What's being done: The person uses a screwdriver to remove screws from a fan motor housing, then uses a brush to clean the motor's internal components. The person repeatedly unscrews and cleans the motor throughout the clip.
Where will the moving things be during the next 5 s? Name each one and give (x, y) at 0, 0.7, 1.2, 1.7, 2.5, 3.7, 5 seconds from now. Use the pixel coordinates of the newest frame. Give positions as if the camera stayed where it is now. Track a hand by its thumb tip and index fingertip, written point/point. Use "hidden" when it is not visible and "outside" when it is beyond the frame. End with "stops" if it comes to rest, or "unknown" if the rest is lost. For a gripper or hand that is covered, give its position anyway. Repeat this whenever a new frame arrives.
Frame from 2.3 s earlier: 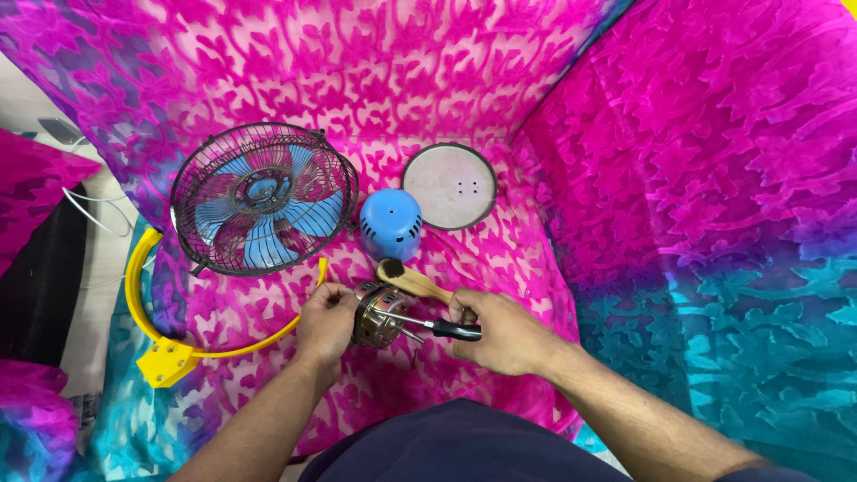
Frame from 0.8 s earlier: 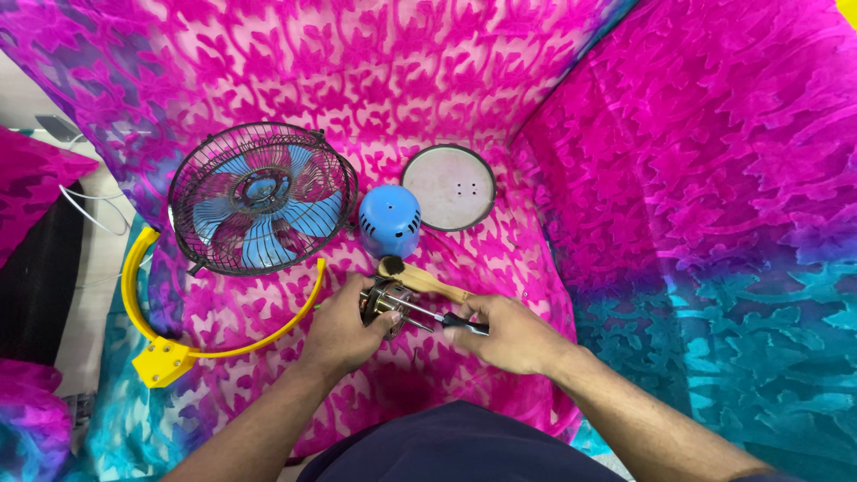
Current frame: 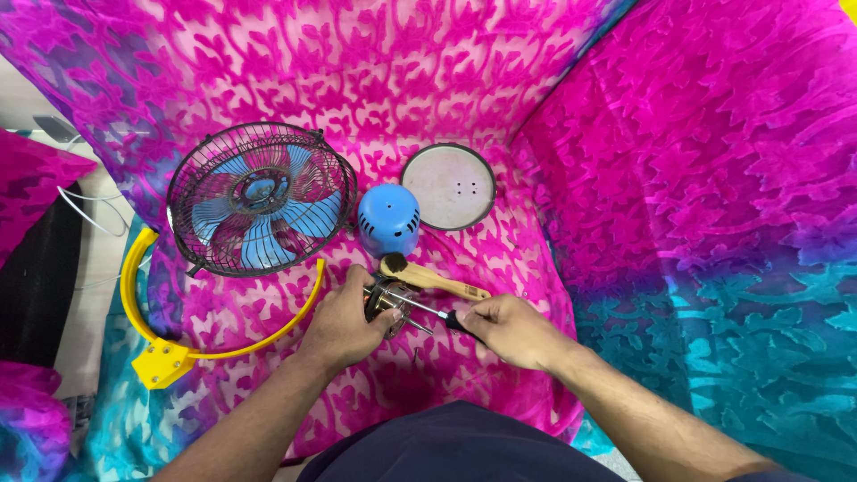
right hand: (457, 323)/(459, 334) (457, 335)/(469, 328) (456, 331)/(471, 334) (457, 323)/(465, 339) (467, 332)/(473, 319) (465, 325)/(473, 328) (456, 344)/(468, 334)

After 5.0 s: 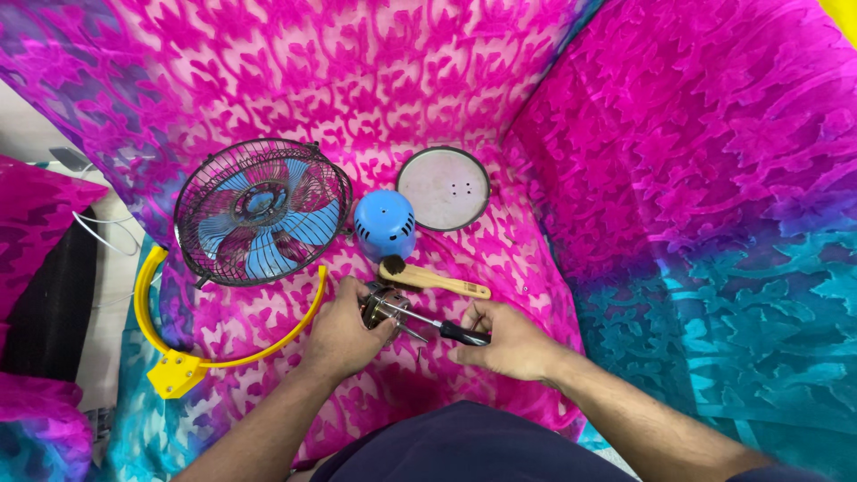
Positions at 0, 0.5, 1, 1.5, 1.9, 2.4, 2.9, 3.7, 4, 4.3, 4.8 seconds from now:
right hand: (454, 349)/(466, 338) (454, 331)/(464, 346) (453, 338)/(463, 338) (459, 346)/(464, 338) (456, 356)/(463, 333) (454, 345)/(465, 337) (461, 349)/(468, 324) (454, 330)/(457, 343) (455, 344)/(465, 324) (447, 332)/(455, 349) (448, 327)/(458, 348)

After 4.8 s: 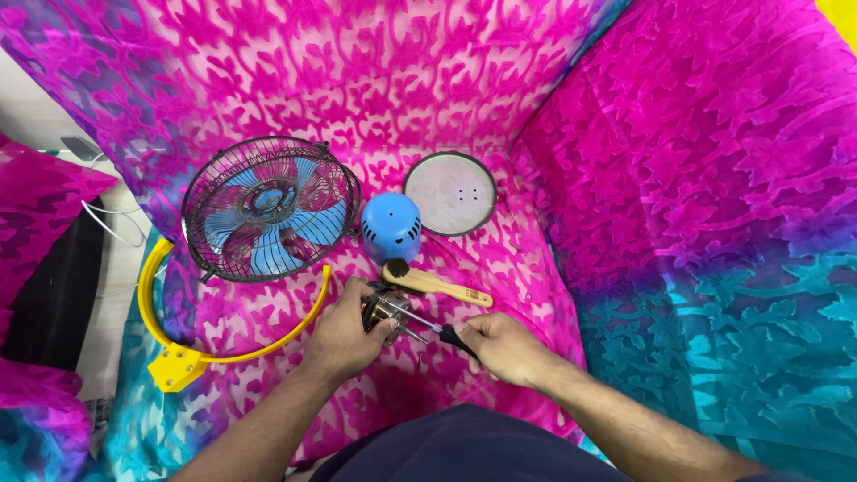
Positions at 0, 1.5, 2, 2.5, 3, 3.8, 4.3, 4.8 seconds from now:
right hand: (452, 332)/(460, 353) (460, 331)/(471, 341) (463, 343)/(473, 334) (457, 344)/(471, 326) (456, 347)/(470, 343) (460, 349)/(474, 332) (463, 354)/(477, 332) (456, 343)/(468, 331)

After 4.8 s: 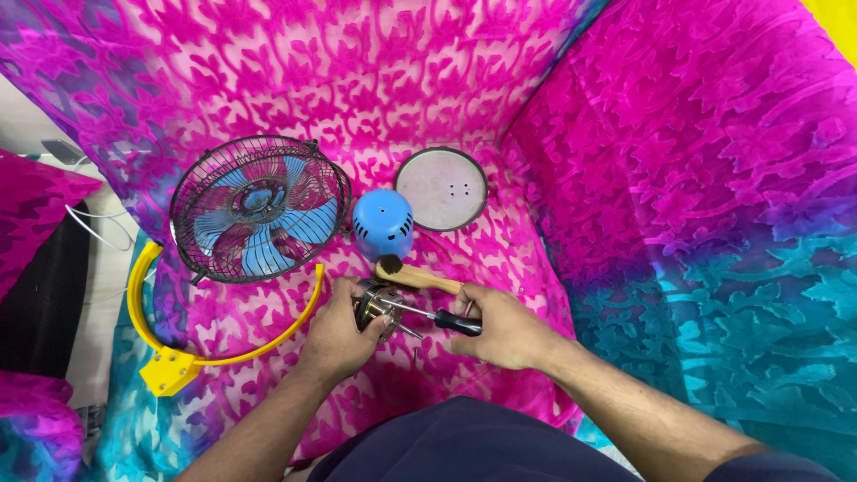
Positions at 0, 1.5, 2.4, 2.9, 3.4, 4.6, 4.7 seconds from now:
right hand: (449, 337)/(461, 324) (444, 353)/(457, 342) (447, 322)/(445, 343) (449, 324)/(447, 347) (442, 328)/(448, 338) (439, 333)/(445, 333) (435, 330)/(441, 345)

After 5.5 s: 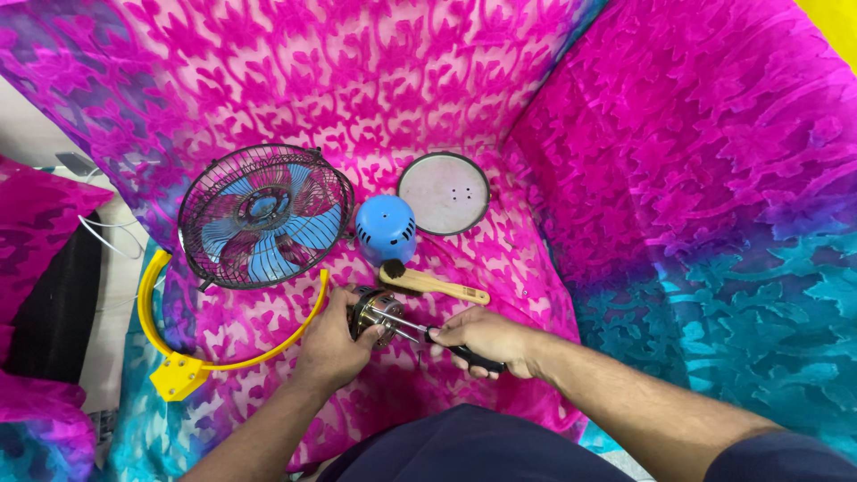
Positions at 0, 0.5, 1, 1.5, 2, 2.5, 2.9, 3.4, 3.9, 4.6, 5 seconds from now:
metal fan motor: (376, 316) (376, 316) (376, 317) (370, 316) (374, 317) (372, 318) (371, 336) (368, 328) (383, 251) (381, 328) (374, 330)
black-handled screwdriver: (435, 333) (435, 330) (436, 336) (429, 340) (429, 337) (430, 346) (445, 347) (456, 319) (440, 278) (433, 322) (450, 311)
left hand: (381, 329)/(357, 304) (380, 330)/(354, 296) (383, 332)/(357, 298) (376, 334)/(351, 300) (378, 333)/(353, 301) (374, 342)/(344, 311) (384, 362)/(340, 296) (383, 356)/(351, 304) (385, 279)/(359, 229) (403, 331)/(391, 298) (393, 347)/(379, 311)
right hand: (433, 333)/(441, 355) (428, 338)/(443, 354) (428, 354)/(442, 349) (417, 338)/(429, 357) (415, 349)/(438, 356) (411, 354)/(430, 364) (431, 360)/(452, 363) (433, 336)/(450, 345) (423, 269)/(405, 272) (409, 345)/(417, 329) (452, 341)/(452, 298)

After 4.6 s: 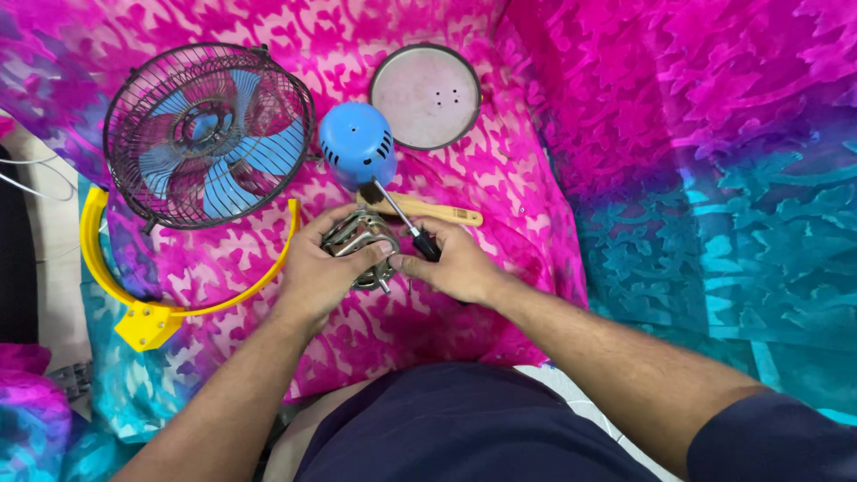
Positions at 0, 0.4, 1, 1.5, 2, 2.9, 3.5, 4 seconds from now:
metal fan motor: (362, 246) (353, 249) (362, 251) (321, 254) (313, 254) (314, 252) (310, 256) (305, 256)
black-handled screwdriver: (419, 237) (439, 224) (443, 229) (443, 229) (439, 214) (532, 175) stops
left hand: (385, 249)/(369, 212) (377, 266)/(358, 228) (378, 268)/(359, 223) (340, 268)/(314, 231) (333, 266)/(304, 230) (332, 268)/(301, 222) (328, 274)/(292, 223) (325, 275)/(291, 222)
right hand: (394, 263)/(402, 246) (442, 256)/(441, 210) (517, 214)/(525, 207) (484, 229)/(494, 227) (461, 233)/(469, 226) (539, 188)/(555, 187) (445, 261)/(457, 257) (465, 230)/(472, 229)

